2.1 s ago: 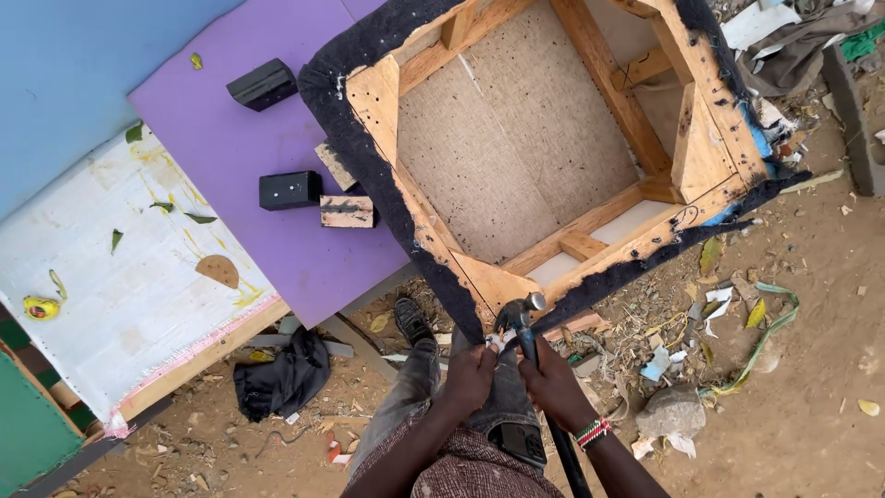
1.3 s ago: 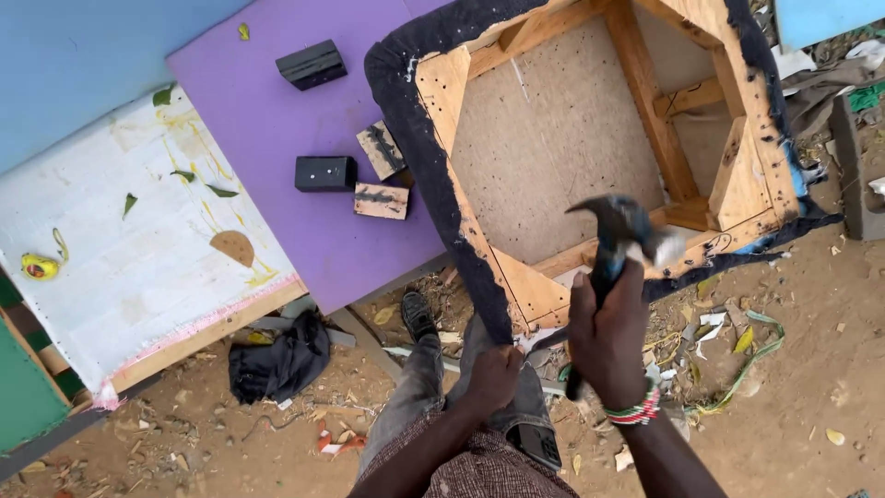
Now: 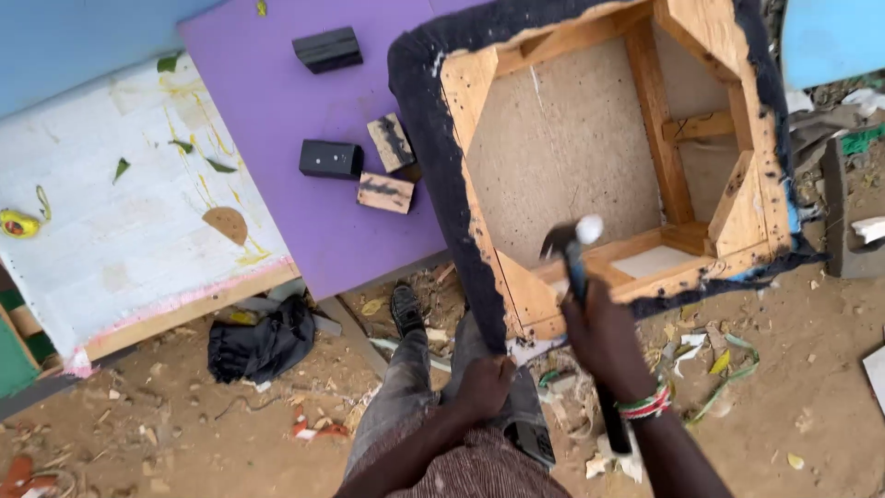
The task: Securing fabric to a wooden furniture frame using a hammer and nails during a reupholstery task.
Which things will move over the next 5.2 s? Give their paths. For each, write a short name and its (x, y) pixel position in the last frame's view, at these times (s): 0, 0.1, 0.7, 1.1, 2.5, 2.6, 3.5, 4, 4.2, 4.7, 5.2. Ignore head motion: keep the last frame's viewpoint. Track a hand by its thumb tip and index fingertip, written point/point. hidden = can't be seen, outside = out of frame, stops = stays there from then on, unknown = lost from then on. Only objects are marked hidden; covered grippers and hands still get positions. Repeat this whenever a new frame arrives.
claw hammer with black handle: (582, 297) (642, 249) (547, 349) (675, 298) (596, 266) (635, 269) (642, 267) (617, 279) (549, 358) (556, 347) (543, 361)
right hand: (564, 304)/(576, 307) (597, 268)/(615, 271) (546, 343)/(560, 346) (591, 307)/(601, 305) (575, 287)/(592, 290) (584, 300)/(598, 302) (604, 290)/(621, 303) (589, 301)/(609, 308) (553, 348)/(567, 353) (564, 344)/(573, 355) (549, 357)/(565, 362)

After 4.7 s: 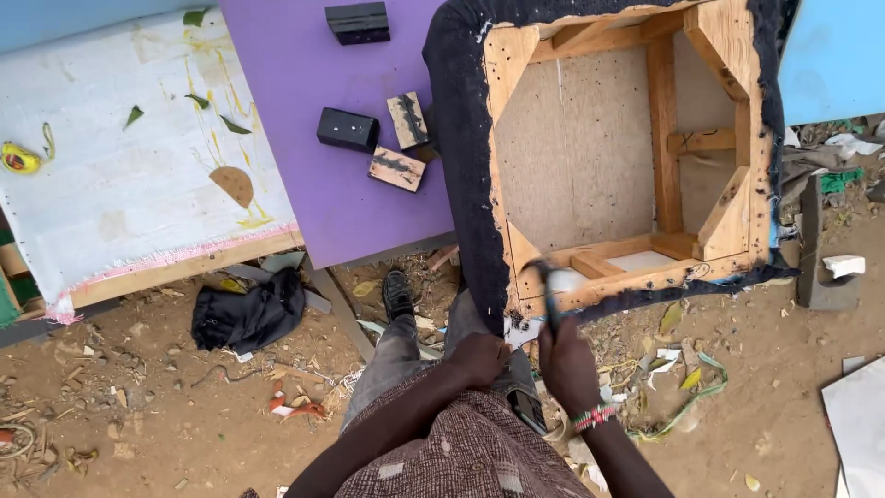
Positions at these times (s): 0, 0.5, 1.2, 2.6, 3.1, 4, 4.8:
claw hammer with black handle: (555, 318) (539, 333) (557, 321) (546, 347) (537, 392) (667, 343) (796, 331)
wooden furniture frame with dark fabric: (606, 149) (602, 147) (605, 146) (602, 176) (594, 173) (618, 173) (609, 157)
left hand: (510, 340)/(489, 365) (510, 345)/(490, 365) (514, 374)/(490, 389) (498, 362)/(486, 367) (476, 364)/(476, 360) (506, 302)/(496, 296) (491, 317)/(463, 323)
right hand: (562, 316)/(569, 326) (545, 330)/(559, 337) (552, 347)/(567, 352) (535, 370)/(545, 375) (532, 399)/(536, 410) (647, 339)/(650, 344) (767, 327)/(773, 336)

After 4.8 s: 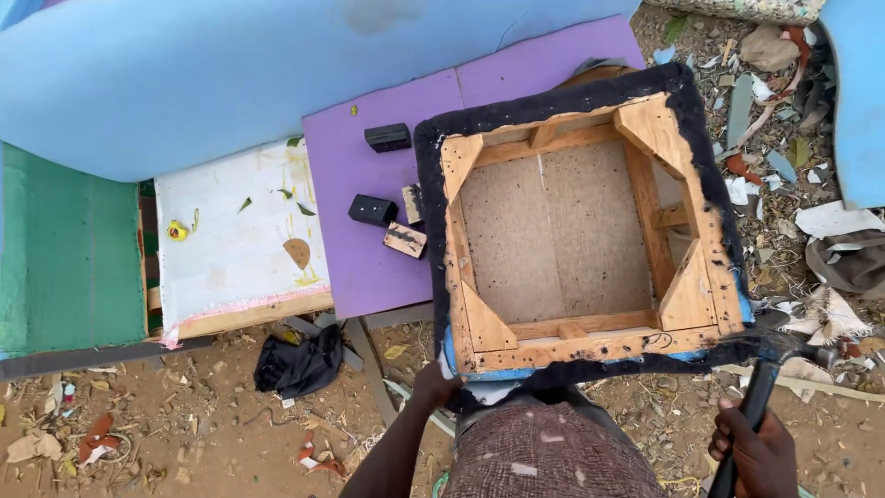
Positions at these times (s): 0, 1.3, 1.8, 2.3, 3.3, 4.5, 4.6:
claw hammer with black handle: (752, 408) hidden hidden hidden (872, 166) (733, 175) (739, 180)
wooden furniture frame with dark fabric: (578, 232) (549, 202) (608, 141) (585, 129) (562, 133) stops
left hand: (465, 375)/(441, 379) (459, 197)/(437, 183) outside (632, 221)/(604, 208) (687, 200)/(675, 194) (678, 191)/(667, 197) (667, 197)/(651, 197)

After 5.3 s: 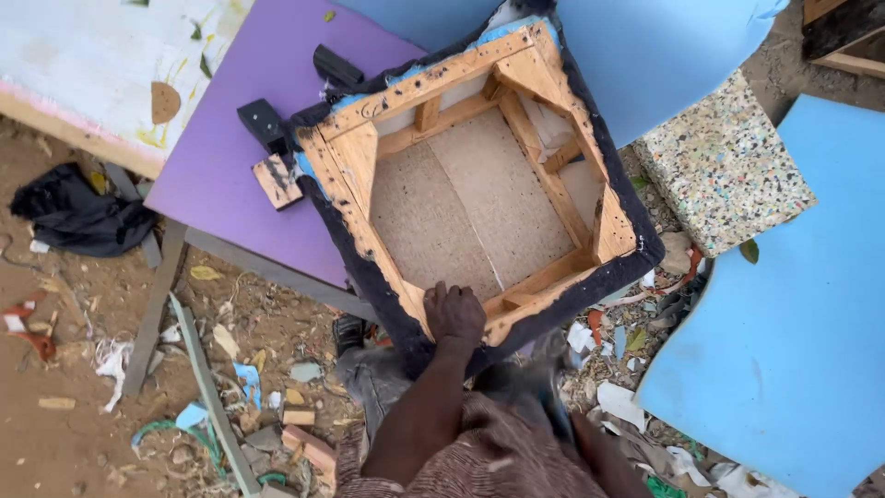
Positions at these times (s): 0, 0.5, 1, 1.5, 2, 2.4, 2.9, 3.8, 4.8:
claw hammer with black handle: (556, 412) (627, 432) (590, 394) (610, 329) (611, 300) (587, 326) (589, 364) (601, 321) (602, 369)
wooden furniture frame with dark fabric: (470, 194) (465, 196) (474, 191) (478, 196) (497, 186) (483, 190) (475, 182) (467, 192) (464, 190)
left hand: (467, 292)/(462, 294) (489, 329)/(483, 326) (515, 346)/(504, 323) (552, 301)/(536, 304) (561, 295)/(538, 304) (550, 297)/(538, 307) (531, 281)/(519, 294) (562, 289)/(554, 290) (544, 327)/(523, 304)
right hand: (550, 391)/(558, 409) (608, 420)/(611, 417) (584, 362)/(583, 371) (603, 291)/(600, 302) (602, 268)/(595, 281) (568, 290)/(576, 303) (564, 344)/(578, 355) (591, 283)/(582, 286) (609, 348)/(608, 355)

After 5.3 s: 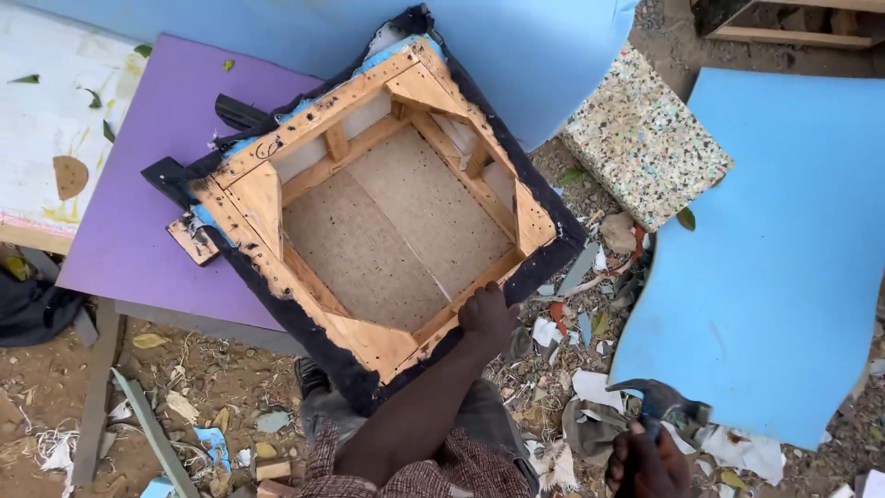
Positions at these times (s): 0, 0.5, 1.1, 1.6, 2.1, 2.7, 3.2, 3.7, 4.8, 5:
claw hammer with black handle: (644, 445) (621, 394) (550, 318) (562, 319) (559, 322) (554, 316) (566, 315) (567, 311) (439, 416) (434, 416)
wooden furniture frame with dark fabric: (384, 214) (395, 240) (413, 238) (395, 243) (402, 236) (407, 232) (403, 230) (420, 227) (391, 246) (397, 243)
left hand: (519, 306)/(493, 291) (490, 321)/(476, 333) (498, 348)/(483, 353) (521, 321)/(492, 321) (509, 328)/(489, 328) (523, 338)/(507, 342) (534, 312)/(510, 315) (545, 321)/(528, 334) (311, 411)/(312, 422) (347, 414)/(347, 410)
right hand: (637, 420)/(633, 428) (602, 363)/(601, 374) (529, 293)/(534, 302) (550, 286)/(551, 301) (551, 285)/(547, 291) (551, 281)/(545, 285) (563, 279)/(559, 288) (568, 273)/(562, 287) (448, 377)/(450, 378) (434, 373)/(435, 374)

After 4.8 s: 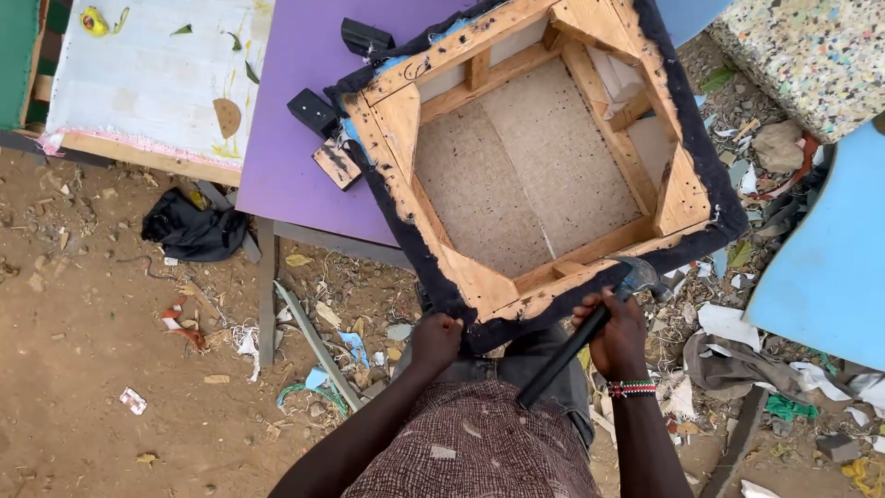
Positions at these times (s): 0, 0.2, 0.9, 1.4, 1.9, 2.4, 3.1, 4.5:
claw hammer with black handle: (592, 326) (586, 326) (475, 324) (429, 266) (425, 259) (429, 256) (427, 252) (554, 376)
left hand: (460, 316)/(459, 325) (493, 320)/(492, 317) (484, 262)/(479, 268) (471, 276)/(467, 252) (471, 274)/(468, 253) (474, 274)/(472, 254) (472, 268)/(469, 256) (441, 304)/(445, 283)
right hand: (602, 290)/(603, 291) (586, 286)/(587, 287) (526, 306)/(515, 302) (501, 323)/(510, 318) (501, 333)/(505, 335) (489, 327)/(506, 325) (491, 340)/(493, 338) (544, 361)/(544, 352)

